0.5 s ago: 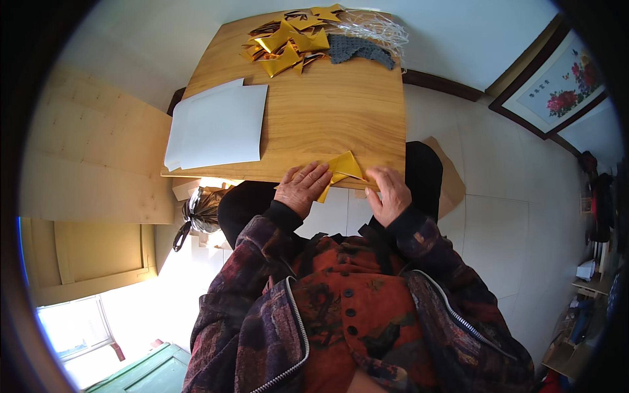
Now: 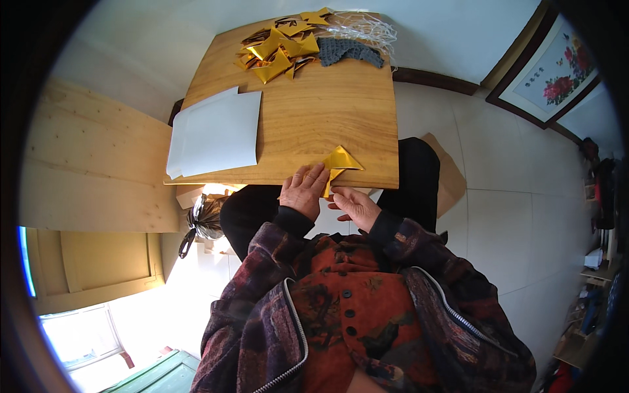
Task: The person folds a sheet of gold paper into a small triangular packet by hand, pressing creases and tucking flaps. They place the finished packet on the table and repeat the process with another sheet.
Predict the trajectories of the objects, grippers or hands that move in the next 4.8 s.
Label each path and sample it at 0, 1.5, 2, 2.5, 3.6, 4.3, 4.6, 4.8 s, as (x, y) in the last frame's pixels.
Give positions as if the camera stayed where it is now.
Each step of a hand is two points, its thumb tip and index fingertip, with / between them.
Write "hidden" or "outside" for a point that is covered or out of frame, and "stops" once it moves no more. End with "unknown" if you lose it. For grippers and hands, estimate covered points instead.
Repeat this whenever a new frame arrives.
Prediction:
folded gold paper sheet: (340, 162) (343, 151) (341, 145) (343, 145) (340, 168) (341, 180) (337, 172) (336, 169)
left hand: (316, 191)/(325, 170) (335, 168)/(333, 153) (333, 157)/(332, 150) (331, 158)/(331, 143) (309, 153)/(318, 148) (337, 149)/(339, 140) (331, 154)/(331, 146) (318, 149)/(323, 144)
right hand: (335, 196)/(328, 190) (356, 162)/(354, 152) (351, 201)/(346, 165) (356, 189)/(350, 166) (369, 170)/(357, 162) (368, 191)/(365, 165) (344, 205)/(343, 167) (347, 205)/(343, 166)

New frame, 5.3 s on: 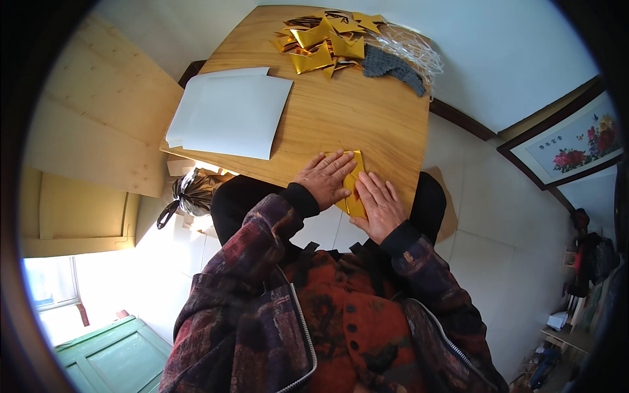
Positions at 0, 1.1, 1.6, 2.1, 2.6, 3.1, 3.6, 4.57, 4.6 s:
left hand: (344, 191)/(352, 163) (346, 195)/(359, 170) (346, 196)/(358, 174) (341, 200)/(359, 174) (338, 197)/(358, 166) (335, 195)/(358, 179) (337, 194)/(359, 176) stops
right hand: (351, 221)/(359, 183) (379, 221)/(364, 201) (370, 217)/(361, 204) (366, 197)/(369, 197) (361, 187)/(369, 185) (362, 186)/(372, 185) (367, 191)/(372, 189) stops

